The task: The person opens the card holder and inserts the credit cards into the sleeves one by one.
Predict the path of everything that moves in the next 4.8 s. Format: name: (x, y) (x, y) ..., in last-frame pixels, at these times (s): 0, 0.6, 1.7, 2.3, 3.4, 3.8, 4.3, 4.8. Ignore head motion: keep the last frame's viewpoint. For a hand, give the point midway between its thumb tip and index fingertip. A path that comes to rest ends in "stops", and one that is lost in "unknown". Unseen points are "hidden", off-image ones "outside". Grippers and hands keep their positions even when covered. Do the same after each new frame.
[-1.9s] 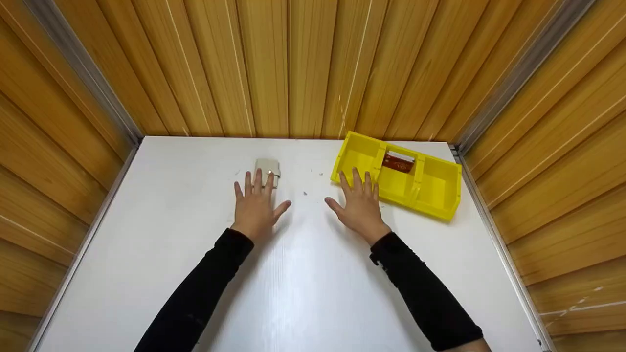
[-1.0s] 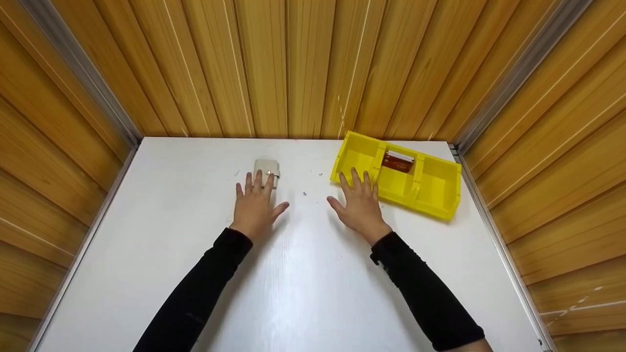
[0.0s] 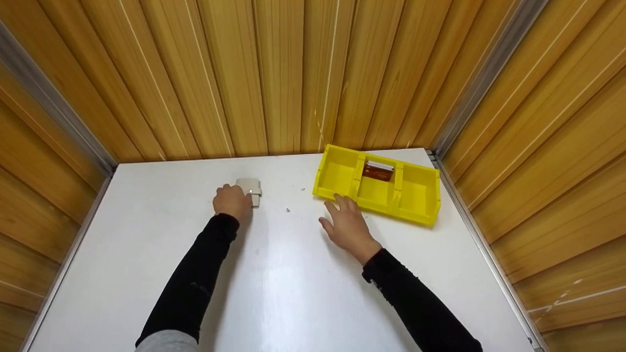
beige card holder with clear sleeves: (249, 192) (250, 194) (284, 210) (287, 220) stops
left hand: (248, 199) (246, 199) (281, 214) (286, 226) stops
right hand: (327, 213) (326, 215) (302, 220) (299, 227) (314, 227) (315, 218) (311, 216) (308, 219)

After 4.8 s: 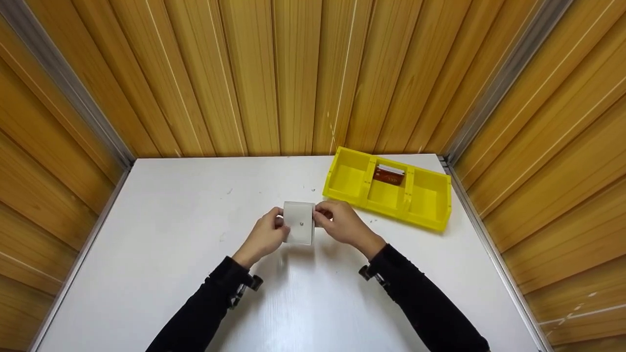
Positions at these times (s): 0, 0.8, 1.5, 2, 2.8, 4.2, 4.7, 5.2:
beige card holder with clear sleeves: (298, 223) (300, 229) (303, 231) (310, 230) (307, 235) (301, 247) stops
left hand: (294, 226) (299, 228) (300, 231) (289, 223) (290, 229) (286, 238) (284, 238) (282, 242)
right hand: (317, 219) (315, 225) (317, 227) (323, 226) (321, 222) (330, 234) (332, 241) (332, 241)

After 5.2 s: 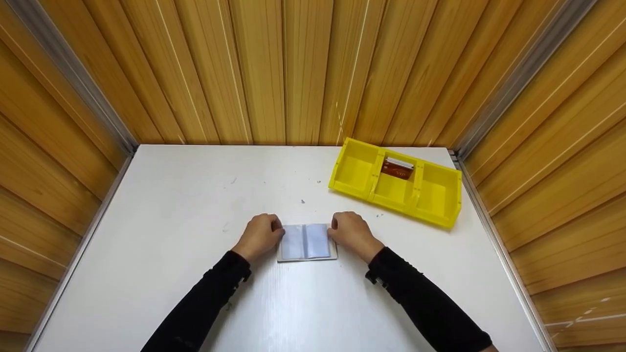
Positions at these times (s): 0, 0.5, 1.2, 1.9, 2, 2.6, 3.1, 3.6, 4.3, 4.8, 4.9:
right hand: (337, 235) (334, 232) (330, 229) (327, 229) (329, 230) (329, 230) (329, 230) (329, 229) (326, 229) (318, 227) (316, 227)

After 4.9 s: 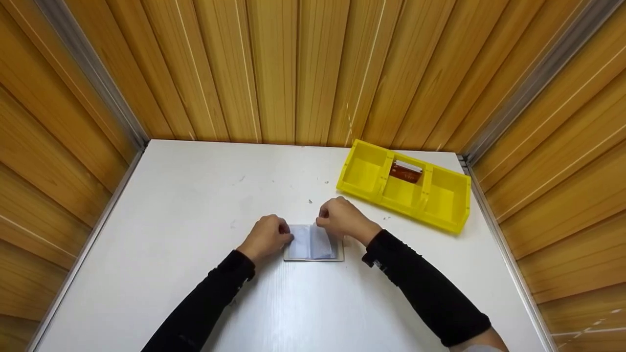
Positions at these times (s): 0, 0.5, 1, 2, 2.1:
right hand: (324, 227) (316, 224) (305, 226) stops

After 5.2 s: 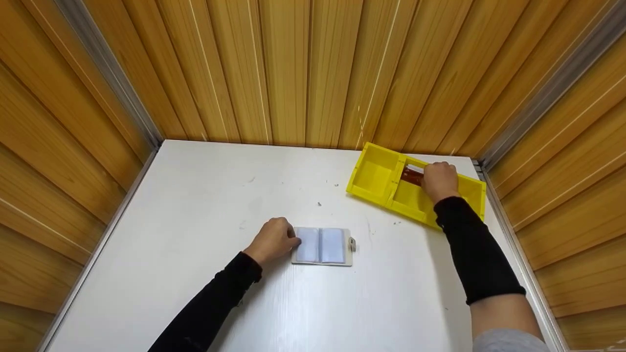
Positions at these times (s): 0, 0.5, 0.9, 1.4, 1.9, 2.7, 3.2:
red VIP credit card: (414, 177) (414, 177) (415, 177) (414, 176) (415, 175) (417, 164) (395, 165)
right hand: (434, 179) (436, 178) (435, 176) (435, 176) (437, 177) (434, 173) (416, 173)

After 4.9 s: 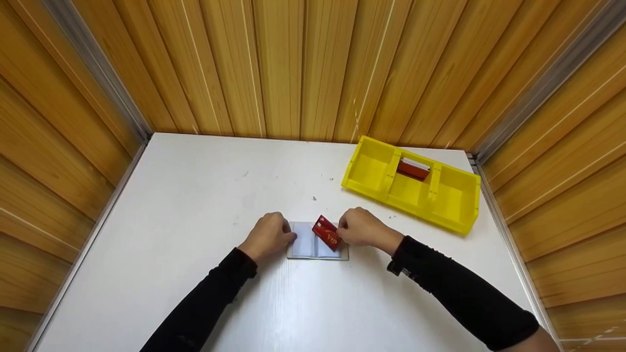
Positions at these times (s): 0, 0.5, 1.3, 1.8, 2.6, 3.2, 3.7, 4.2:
red VIP credit card: (328, 233) (327, 233) (324, 235) (322, 236) (317, 236) (313, 237) stops
right hand: (345, 238) (346, 240) (344, 244) (343, 245) (336, 246) (332, 248) stops

